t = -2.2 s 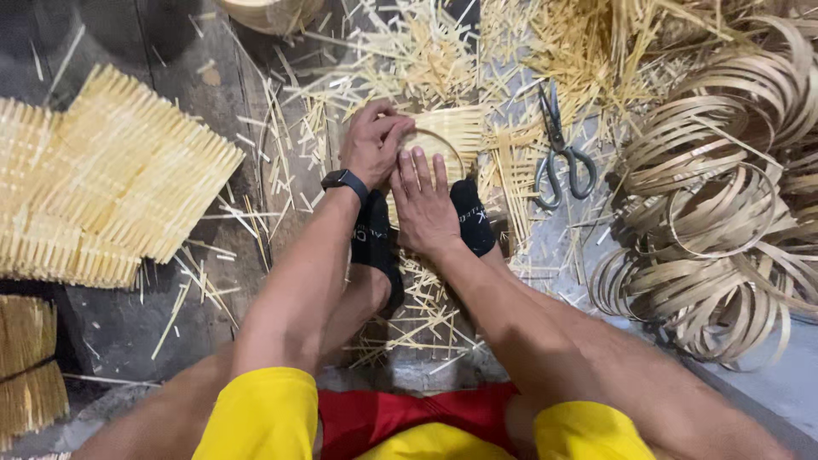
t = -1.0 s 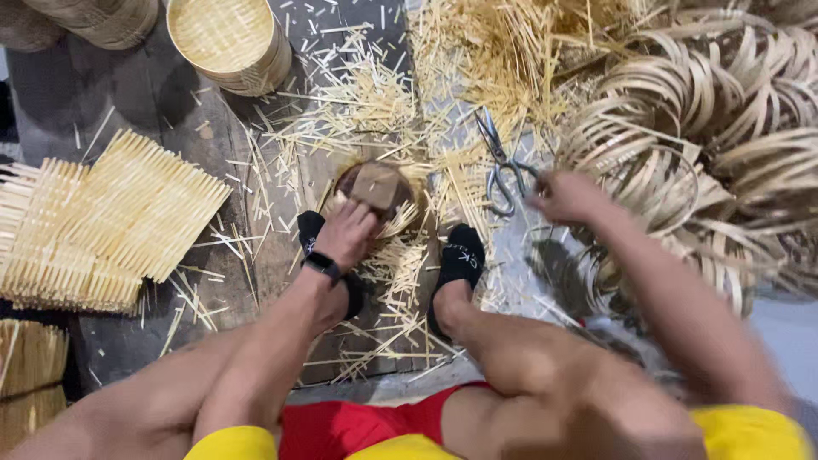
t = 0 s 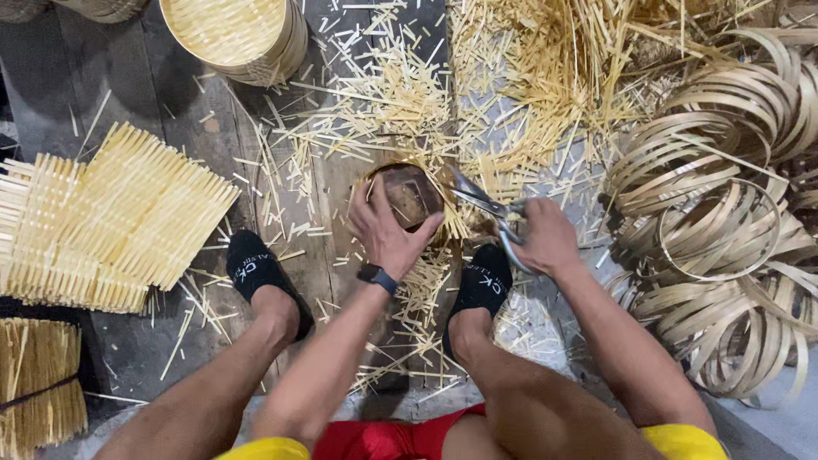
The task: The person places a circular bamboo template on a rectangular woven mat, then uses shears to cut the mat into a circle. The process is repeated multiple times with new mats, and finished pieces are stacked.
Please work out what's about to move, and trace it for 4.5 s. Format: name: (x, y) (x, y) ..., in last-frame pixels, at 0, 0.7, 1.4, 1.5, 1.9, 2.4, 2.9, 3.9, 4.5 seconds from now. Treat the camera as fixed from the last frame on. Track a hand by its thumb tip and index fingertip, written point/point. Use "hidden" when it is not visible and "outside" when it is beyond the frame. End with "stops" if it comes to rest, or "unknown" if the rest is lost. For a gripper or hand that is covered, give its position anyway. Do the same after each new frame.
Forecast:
metal shears: (496, 212) (478, 196) (466, 190) (472, 193) (476, 194) (476, 192) (471, 188) (473, 190) (494, 178)
round wooden mold with block handle: (406, 198) (416, 202) (413, 204) (416, 203) (414, 207) (408, 207) (412, 207) (414, 208) (416, 214)
left hand: (438, 221)/(384, 175) (432, 233)/(427, 187) (433, 225)/(394, 175) (427, 227)/(395, 173) (419, 243)/(422, 178) (431, 226)/(393, 174) (418, 242)/(420, 185) (414, 242)/(426, 184) (407, 246)/(436, 202)
right hand: (498, 233)/(524, 212) (499, 199)/(511, 185) (485, 207)/(507, 189) (497, 203)/(512, 196) (497, 199)/(512, 191) (494, 203)/(518, 190) (484, 205)/(513, 193) (496, 200)/(512, 188) (505, 198)/(519, 195)

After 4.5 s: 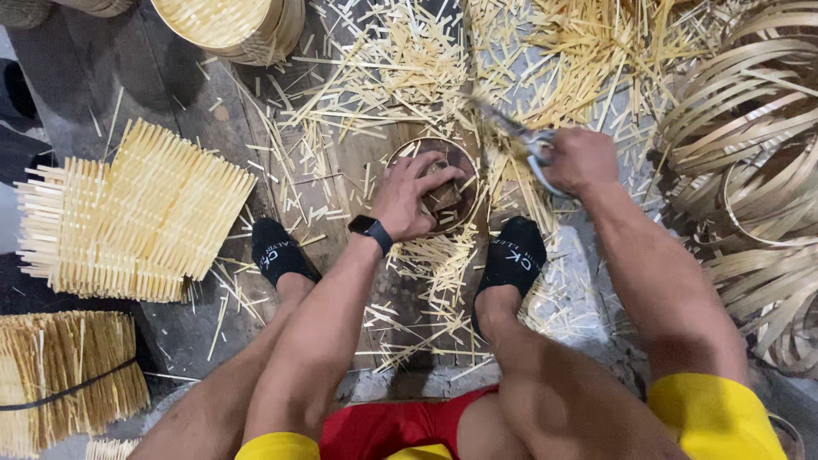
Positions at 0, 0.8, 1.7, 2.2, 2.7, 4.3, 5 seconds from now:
metal shears: (524, 138) (588, 117) stops
round wooden mold with block handle: (437, 185) (445, 209) (441, 196) (435, 188) (463, 192) (490, 213) (476, 214)
woven bamboo mat: (433, 185) (448, 206) (443, 197) (436, 189) (444, 177) outside outside
bamboo ring: hidden (449, 205) (443, 197) (436, 189) (444, 177) outside outside
left hand: (430, 221)/(458, 170) (445, 162)/(438, 156) (398, 197)/(401, 202) (415, 216)/(416, 216) (416, 190)/(420, 168) (241, 28)/(250, 8) (286, 60)/(271, 19)
right hand: (539, 160)/(556, 154) (480, 193)/(485, 193) (488, 202)/(487, 203) (475, 211)/(477, 215) (453, 211)/(477, 176) (532, 207)/(498, 188) (516, 208)/(485, 177)

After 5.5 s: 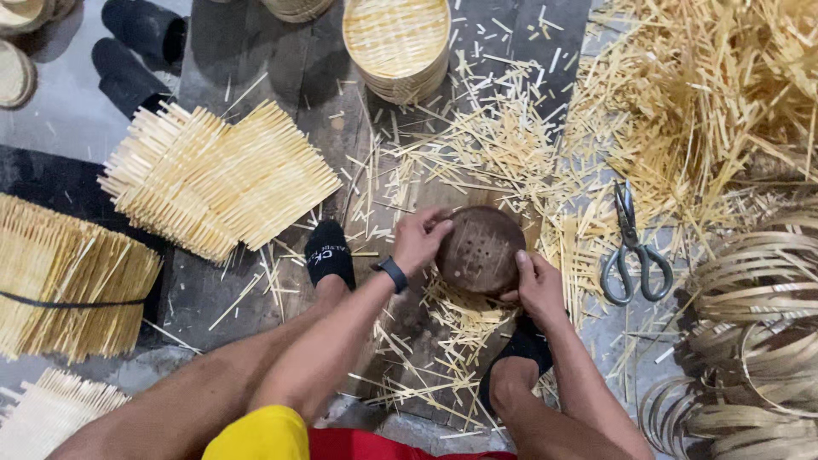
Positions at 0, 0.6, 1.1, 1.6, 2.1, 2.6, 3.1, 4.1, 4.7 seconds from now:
woven bamboo mat: (266, 172) (265, 165) (337, 102) (479, 253) (476, 262) (482, 266) stops
bamboo ring: hidden hidden hidden hidden hidden (807, 392) (809, 390) (583, 339) (506, 337)
left hand: (441, 222)/(442, 207) (288, 183)/(289, 174) (334, 202)/(336, 171) (431, 254)/(415, 230) (421, 259)/(417, 243) (378, 233)/(364, 215) (444, 254)/(432, 225) (495, 233)/(511, 255) (476, 236)/(455, 266)
right hand: (528, 253)/(511, 263) (567, 272)/(553, 271) (584, 275)/(555, 270) (519, 271)/(528, 273) (534, 284)/(545, 277) (782, 420)/(809, 423) (740, 411)/(763, 403) (801, 386)/(736, 345) (598, 264)/(600, 306)

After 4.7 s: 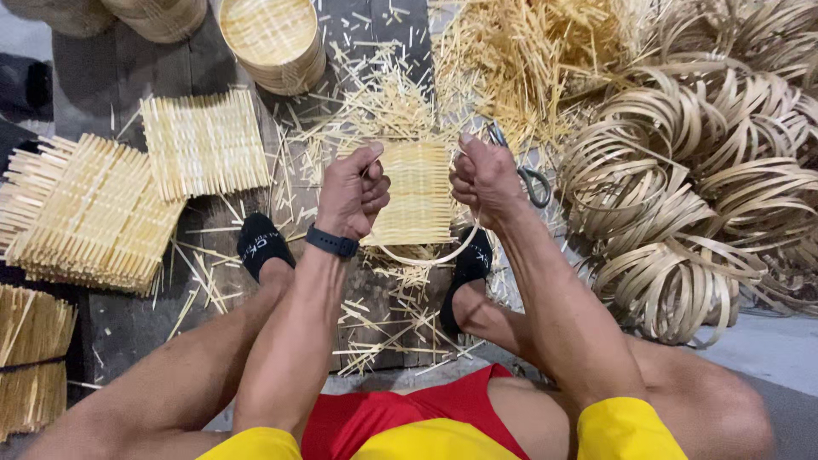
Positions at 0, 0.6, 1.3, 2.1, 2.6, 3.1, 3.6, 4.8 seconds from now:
bamboo ring: (422, 215) (399, 205) (396, 205) (394, 202) (396, 204) (396, 206) (406, 198) (399, 211)
left hand: (376, 143)/(367, 172) (359, 187)/(354, 177) (356, 200)/(351, 204) (355, 199)/(348, 194) (359, 198)/(352, 193) (357, 202)/(350, 198) (394, 167)/(397, 161) (387, 160)/(379, 186)
right hand: (463, 133)/(475, 165) (437, 186)/(442, 180) (432, 194)/(439, 199) (431, 190)/(437, 184) (433, 191)/(439, 186) (429, 195)/(436, 185) (382, 243)/(380, 202) (405, 156)/(412, 180)

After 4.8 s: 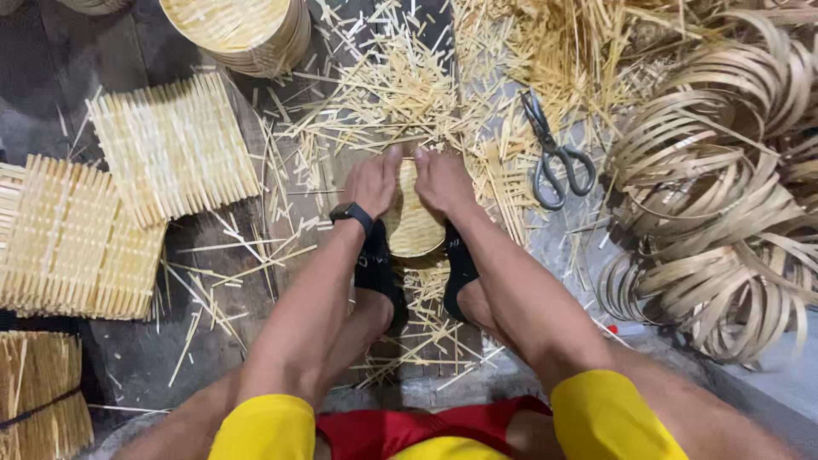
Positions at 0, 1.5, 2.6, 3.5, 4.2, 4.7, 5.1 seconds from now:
metal shears: (551, 149) (547, 168) (498, 189) (487, 187) (478, 184) (489, 187) (488, 185)
round wooden mold with block handle: hidden (423, 189) (432, 200) (431, 204) (423, 205) stops
woven bamboo mat: (414, 207) (420, 190) (426, 198) (423, 203) stops
left hand: (397, 149)/(389, 176) (445, 219)/(421, 172) (433, 235)/(421, 171) (430, 232)/(416, 181) (428, 238)/(417, 182) (430, 233)/(406, 176) (434, 235)/(402, 174)
right hand: (419, 146)/(428, 170) (542, 202)/(558, 184) (512, 200)/(528, 186) (507, 199)/(520, 185) (494, 199)/(512, 180) (503, 202)/(517, 187) (503, 199)/(519, 186)

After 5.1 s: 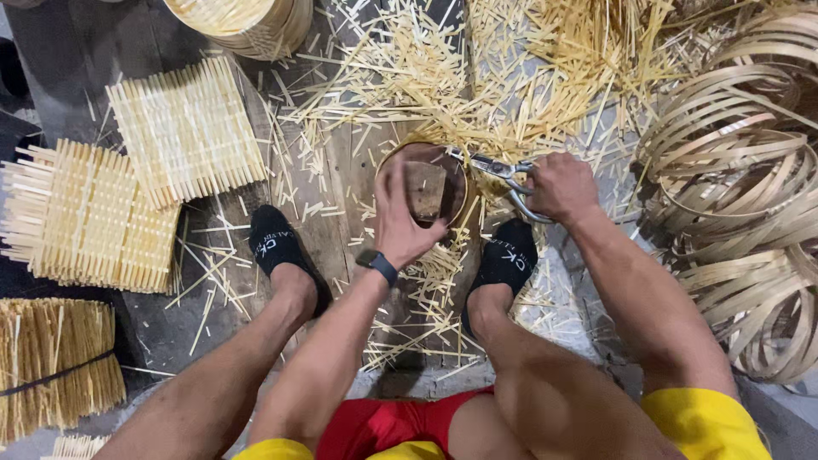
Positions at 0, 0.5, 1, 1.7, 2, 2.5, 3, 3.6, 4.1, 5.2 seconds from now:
metal shears: (501, 170) (495, 171) (485, 170) (575, 145) (579, 152) stops
round wooden mold with block handle: (426, 189) (430, 191) (432, 197) (426, 208) (436, 220) (432, 215) (430, 206) (448, 205) (448, 203) (448, 225)
woven bamboo mat: (424, 188) (427, 191) (429, 195) (425, 203) (436, 213) (433, 210) (430, 203) (448, 204) stops
bamboo ring: (423, 188) (427, 191) (429, 195) (425, 203) (437, 210) (433, 208) (430, 203) (448, 204) stops
left hand: (439, 223)/(404, 157) (436, 227)/(418, 164) (420, 235)/(441, 174) (423, 166)/(412, 160) (443, 176)/(441, 164) (441, 170)/(439, 160) (398, 191)/(385, 190) (417, 196)/(411, 199) (414, 195)/(403, 198) (438, 217)/(438, 184)
right hand: (521, 185)/(540, 172) (513, 188)/(536, 169) (501, 191)/(530, 163) (542, 192)/(577, 161) (469, 202)/(473, 200) (467, 195)/(476, 198) (471, 161)/(471, 161) (552, 137)/(548, 139) (492, 193)/(493, 195) (461, 213)/(450, 166)

